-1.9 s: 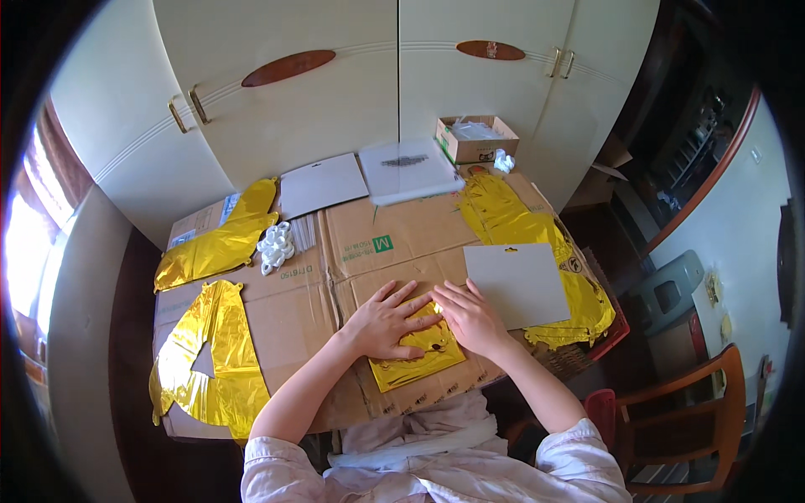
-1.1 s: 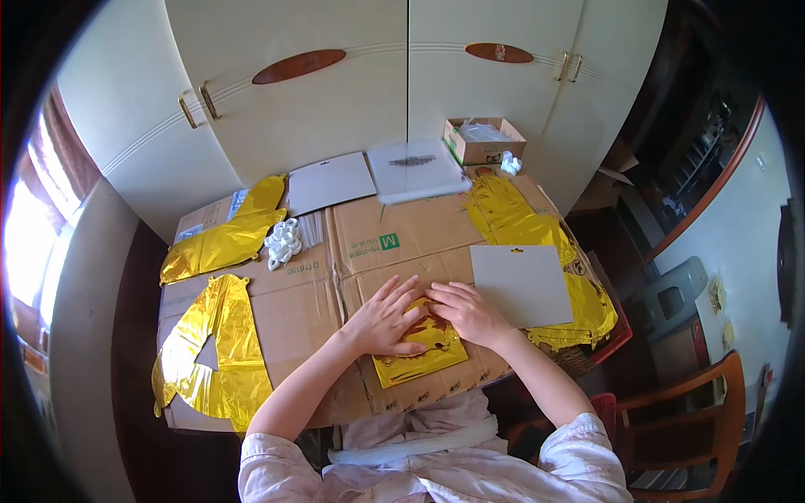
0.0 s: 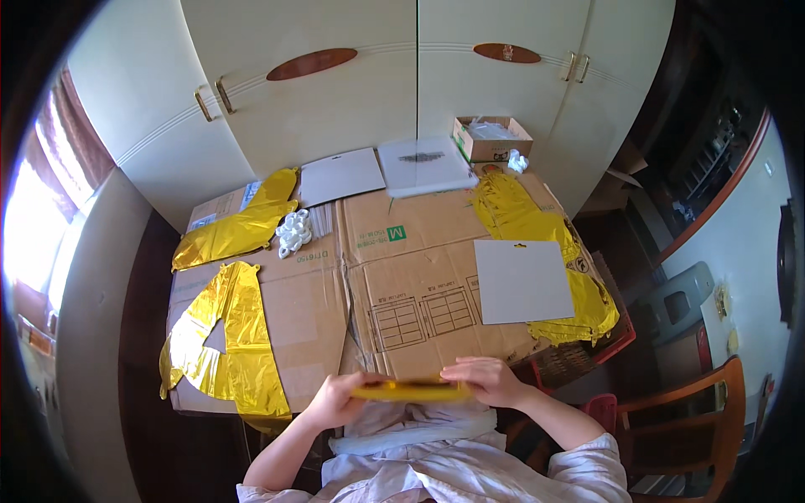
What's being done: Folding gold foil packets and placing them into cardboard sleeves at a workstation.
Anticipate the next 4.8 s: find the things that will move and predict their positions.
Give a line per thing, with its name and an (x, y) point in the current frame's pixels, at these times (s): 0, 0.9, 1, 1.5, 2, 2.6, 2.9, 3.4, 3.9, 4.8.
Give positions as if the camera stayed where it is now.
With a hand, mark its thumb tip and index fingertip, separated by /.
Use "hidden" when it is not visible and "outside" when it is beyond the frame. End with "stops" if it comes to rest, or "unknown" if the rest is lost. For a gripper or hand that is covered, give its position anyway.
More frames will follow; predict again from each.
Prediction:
folded gold foil balloon: (411, 391) (359, 313) (337, 319) (332, 324) (360, 306) (386, 309) (375, 318) (348, 325) (330, 335) (324, 336)
white backing card with hang slot: (523, 282) (523, 282) (523, 282) (512, 284) (385, 286) (388, 292) (376, 301) (351, 310) (333, 323) (324, 324)
left hand: (369, 392)/(382, 375) (335, 334)/(334, 318) (316, 342)/(314, 327) (314, 350)/(309, 335) (352, 333)/(347, 322) (338, 352)/(331, 335) (337, 335)/(343, 324) (321, 352)/(324, 339) (312, 367)/(310, 356) (309, 370)/(306, 359)
right hand: (455, 387)/(447, 372) (440, 240)/(438, 228) (452, 237)/(450, 210) (509, 269)/(506, 250) (420, 287)/(417, 279) (415, 298)/(412, 286) (404, 302)/(399, 291) (432, 199)/(423, 180) (440, 194)/(441, 196) (434, 220)/(438, 215)

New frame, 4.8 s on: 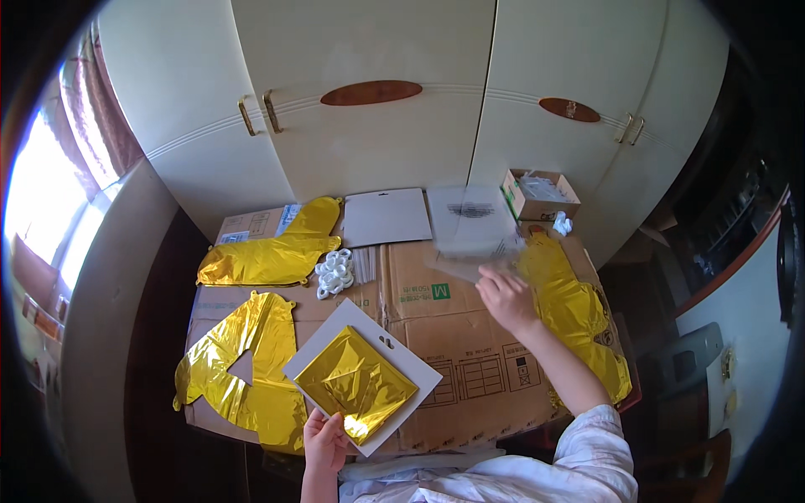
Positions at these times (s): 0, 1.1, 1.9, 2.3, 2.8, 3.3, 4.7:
folded gold foil balloon: (356, 384) (329, 382) (321, 392) (344, 440) (351, 440) (375, 436) (382, 431)
white backing card with hang slot: (361, 377) (335, 375) (326, 384) (345, 433) (351, 434) (372, 430) (376, 424)
clear plastic bag with printed warning: (474, 233) (471, 223) (455, 229) (446, 363) (443, 367) (442, 364) (413, 391)
left hand: (338, 414)/(336, 403) (315, 415)/(313, 403) (312, 422)/(308, 412) (335, 468)/(331, 460) (346, 471)/(344, 461) (365, 466)/(366, 458) (373, 456)/(373, 447)
right hand: (479, 282)/(484, 278) (478, 262)/(483, 241) (443, 275)/(444, 249) (432, 415)/(431, 393) (431, 404)/(429, 397) (421, 389)/(421, 383) (401, 411)/(405, 412)

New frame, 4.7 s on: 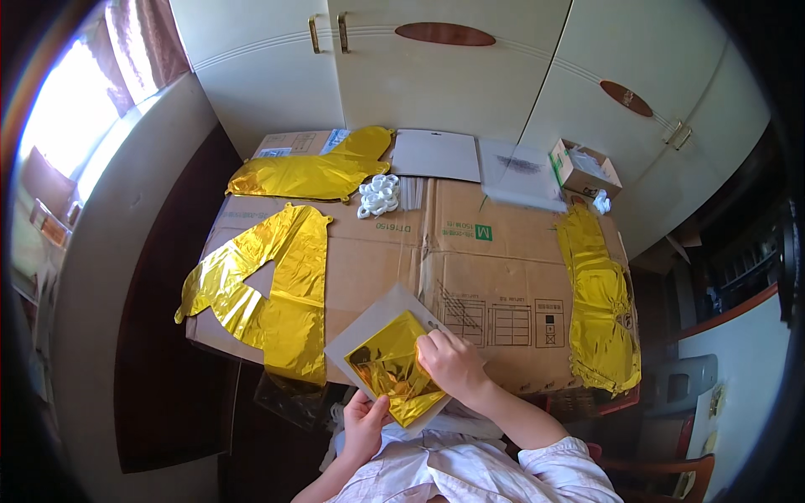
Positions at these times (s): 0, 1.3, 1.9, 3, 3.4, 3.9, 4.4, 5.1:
folded gold foil balloon: (398, 368) (436, 362) (443, 354) (433, 347) (435, 344) (437, 344) (442, 340) (459, 308)
white backing card with hang slot: (395, 358) (431, 359) (441, 351) (428, 343) (432, 338) (432, 337) (432, 332) (448, 306)
clear plastic bag with printed warning: (443, 327) (442, 351) (443, 354) (429, 346) (431, 342) (432, 342) (431, 336) (448, 309)
left hand: (384, 395)/(385, 385) (409, 407)/(419, 407) (420, 402)/(422, 405) (416, 406)/(430, 412) (421, 409)/(433, 412) (415, 413)/(422, 394) (415, 406)/(416, 376) (365, 276)/(368, 268)
right hand: (424, 348)/(428, 349) (436, 380)/(438, 377) (433, 410)/(421, 380) (418, 397)/(412, 371) (424, 391)/(421, 364) (445, 396)/(449, 365) (456, 388)/(450, 371) (483, 351)/(477, 350)

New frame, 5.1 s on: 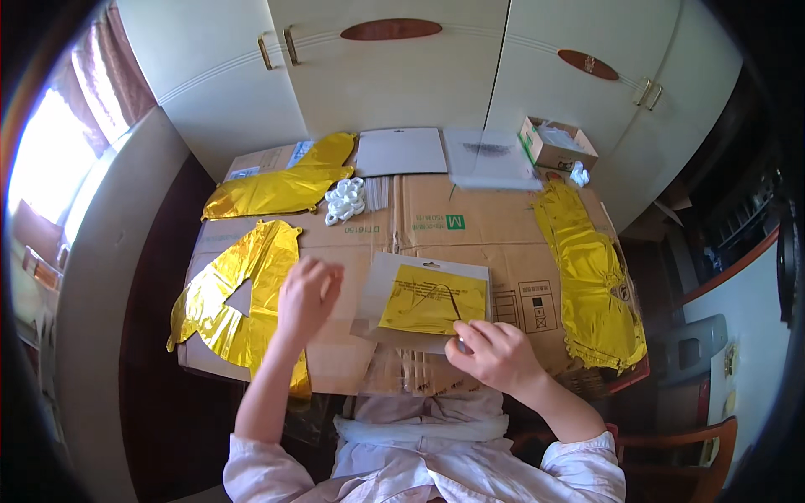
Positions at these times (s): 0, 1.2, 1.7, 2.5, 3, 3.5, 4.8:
folded gold foil balloon: (434, 302) (439, 287) (438, 295) (456, 316) (455, 315) (451, 320) (460, 321)
white backing card with hang slot: (423, 302) (429, 286) (427, 290) (448, 310) (447, 311) (443, 314) (453, 315)
clear plastic bag with printed warning: (423, 304) (429, 289) (426, 294) (448, 314) (446, 313) (443, 316) (453, 317)
thin clear plastic straw: hidden hidden hidden hidden hidden (371, 282) (402, 325)
left hand: (337, 282)/(339, 273) (409, 344)/(422, 321) (444, 379)/(422, 333) (366, 261)/(362, 263) (362, 199)/(357, 197) (365, 287)/(354, 285) (388, 356)/(386, 341)
right hand: (466, 344)/(459, 344) (467, 326)/(461, 320) (454, 343)/(454, 338) (459, 377)/(459, 366) (421, 352)/(421, 314) (416, 361)/(420, 316) (435, 370)/(427, 359)

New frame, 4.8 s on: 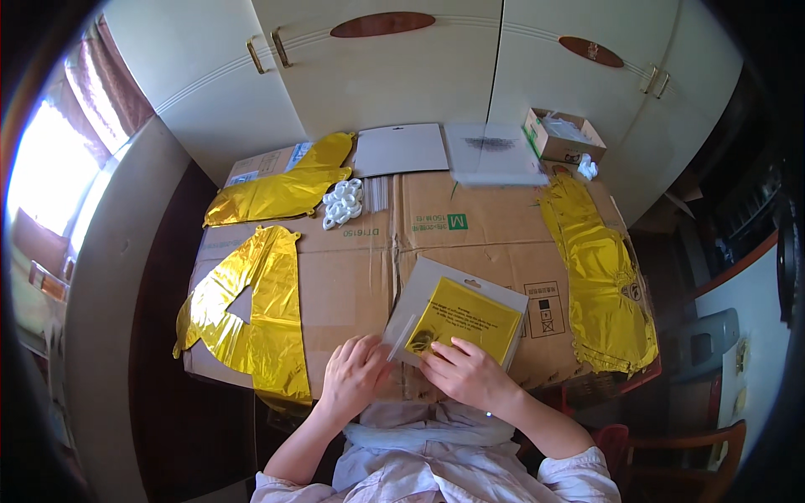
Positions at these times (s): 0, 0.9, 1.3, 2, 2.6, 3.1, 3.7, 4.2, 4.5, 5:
thin clear plastic straw: (402, 331) (410, 329) (411, 331) hidden hidden (425, 341) (422, 341) stops
left hand: (388, 362)/(386, 348) (399, 365)/(403, 350) (397, 372)/(407, 356) (406, 354)/(414, 342) (407, 351)/(409, 333) (418, 366)/(418, 355) (413, 368)/(431, 349) (424, 359)/(424, 338) (396, 388)/(404, 369) (399, 399)/(409, 382)
right hand: (437, 376)/(429, 365) (436, 394)/(434, 361) (439, 393)/(437, 363) (440, 391)/(438, 361) (443, 390)/(443, 367) (463, 377)/(461, 363) (454, 365)/(443, 351) (450, 365)/(441, 352) (445, 379)/(438, 368) (423, 395)/(423, 388)

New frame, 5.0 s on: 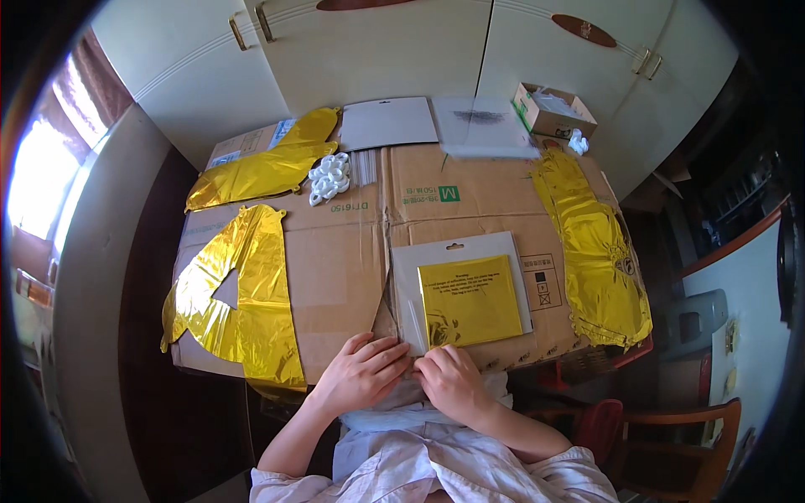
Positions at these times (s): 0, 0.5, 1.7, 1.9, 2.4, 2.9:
folded gold foil balloon: (469, 302) (470, 300) (469, 319) stops
thin adhesive backing strip: hidden (426, 375) (621, 355) hidden hidden hidden
left hand: (397, 379)/(406, 361) (399, 377)/(411, 359) (404, 394)/(405, 368) (405, 390)/(404, 370) (406, 384)/(408, 367) (404, 382)/(411, 368)
right hand: (421, 374)/(421, 367) (424, 378)/(428, 375) (681, 349)/(673, 349) (579, 381)/(598, 349) (505, 368)/(510, 349) (510, 355)/(507, 347)

